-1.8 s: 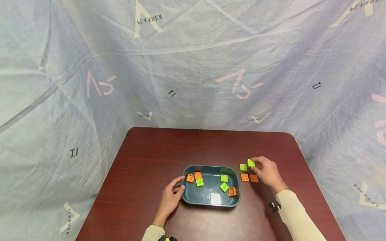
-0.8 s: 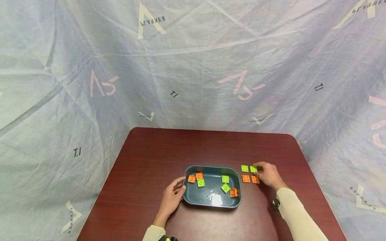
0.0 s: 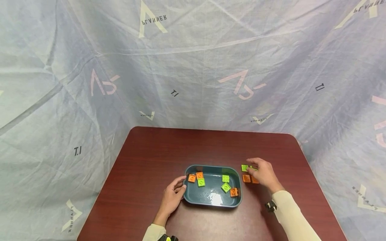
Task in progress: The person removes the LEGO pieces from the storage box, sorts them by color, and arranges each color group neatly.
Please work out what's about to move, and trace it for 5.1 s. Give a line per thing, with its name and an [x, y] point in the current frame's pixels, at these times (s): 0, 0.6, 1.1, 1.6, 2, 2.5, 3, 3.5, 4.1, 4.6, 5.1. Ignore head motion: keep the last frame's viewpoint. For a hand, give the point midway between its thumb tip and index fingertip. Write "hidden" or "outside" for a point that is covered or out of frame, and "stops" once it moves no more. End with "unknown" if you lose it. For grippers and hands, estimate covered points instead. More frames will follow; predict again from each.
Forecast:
green square LEGO piece: [201, 182] [201, 182] [201, 182] [201, 182] [202, 183] [203, 187] [204, 186] [203, 183] [208, 178] [215, 173] [225, 168]
right hand: [248, 165] [226, 170] [209, 178] [201, 183] [200, 186] [201, 189] [200, 187] [201, 184] [209, 178] [216, 175] [228, 169]

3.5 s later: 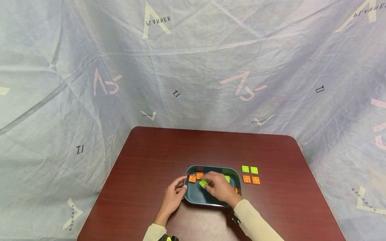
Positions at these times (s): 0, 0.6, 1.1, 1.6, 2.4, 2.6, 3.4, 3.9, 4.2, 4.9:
green square LEGO piece: [204, 183] [209, 178] [216, 173] [226, 168] [246, 165] [251, 165] [262, 170] stops
right hand: [202, 184] [210, 178] [217, 175] [228, 169] [248, 165] [254, 165] [265, 169] [265, 170] [265, 170] [260, 167]

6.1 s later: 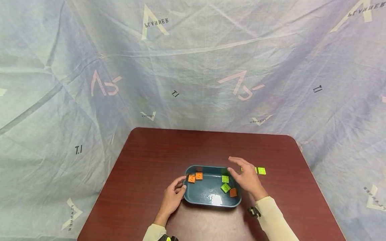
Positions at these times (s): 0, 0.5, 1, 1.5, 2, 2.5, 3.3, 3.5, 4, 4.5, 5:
orange square LEGO piece: [199, 176] [199, 176] [199, 176] [199, 177] [201, 178] [203, 179] [205, 178] [208, 176] [215, 173] [228, 172] [243, 173]
right hand: [229, 165] [209, 171] [198, 176] [196, 179] [198, 179] [201, 179] [205, 178] [208, 176] [216, 174] [230, 173] [246, 174]

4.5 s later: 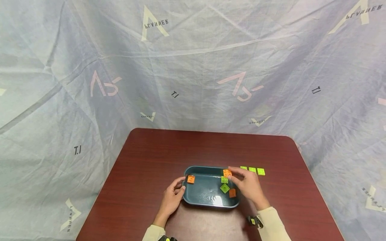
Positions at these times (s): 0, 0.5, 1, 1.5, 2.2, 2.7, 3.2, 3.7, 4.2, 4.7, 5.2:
orange square LEGO piece: [227, 173] [243, 173] [257, 178] [263, 180] stops
right hand: [229, 174] [245, 174] [259, 178] [266, 180] [266, 180] [265, 180] [261, 174] [245, 168] [223, 171] [208, 173] [195, 175]

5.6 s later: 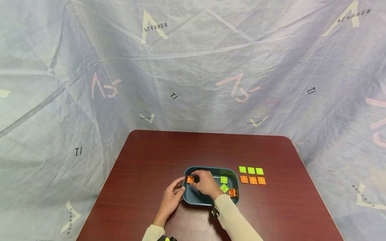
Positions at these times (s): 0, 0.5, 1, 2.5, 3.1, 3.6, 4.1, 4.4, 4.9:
orange square LEGO piece: [190, 179] [189, 181] [189, 180] [206, 175] [215, 174] [229, 173] [244, 174] [250, 176] [259, 177]
right hand: [190, 180] [189, 183] [187, 181] [206, 176] [215, 174] [230, 175] [246, 175] [252, 177] [261, 178]

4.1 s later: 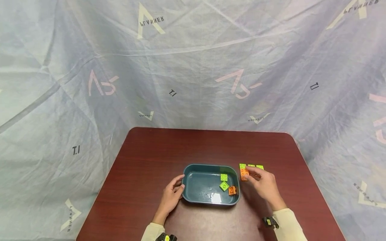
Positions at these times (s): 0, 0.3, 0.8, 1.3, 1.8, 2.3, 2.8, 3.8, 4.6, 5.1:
orange square LEGO piece: [244, 173] [251, 174] [260, 175] [270, 177] stops
right hand: [246, 173] [253, 175] [262, 176] [272, 177] [273, 179] [272, 178] [272, 176] [242, 177] [227, 193] [230, 196]

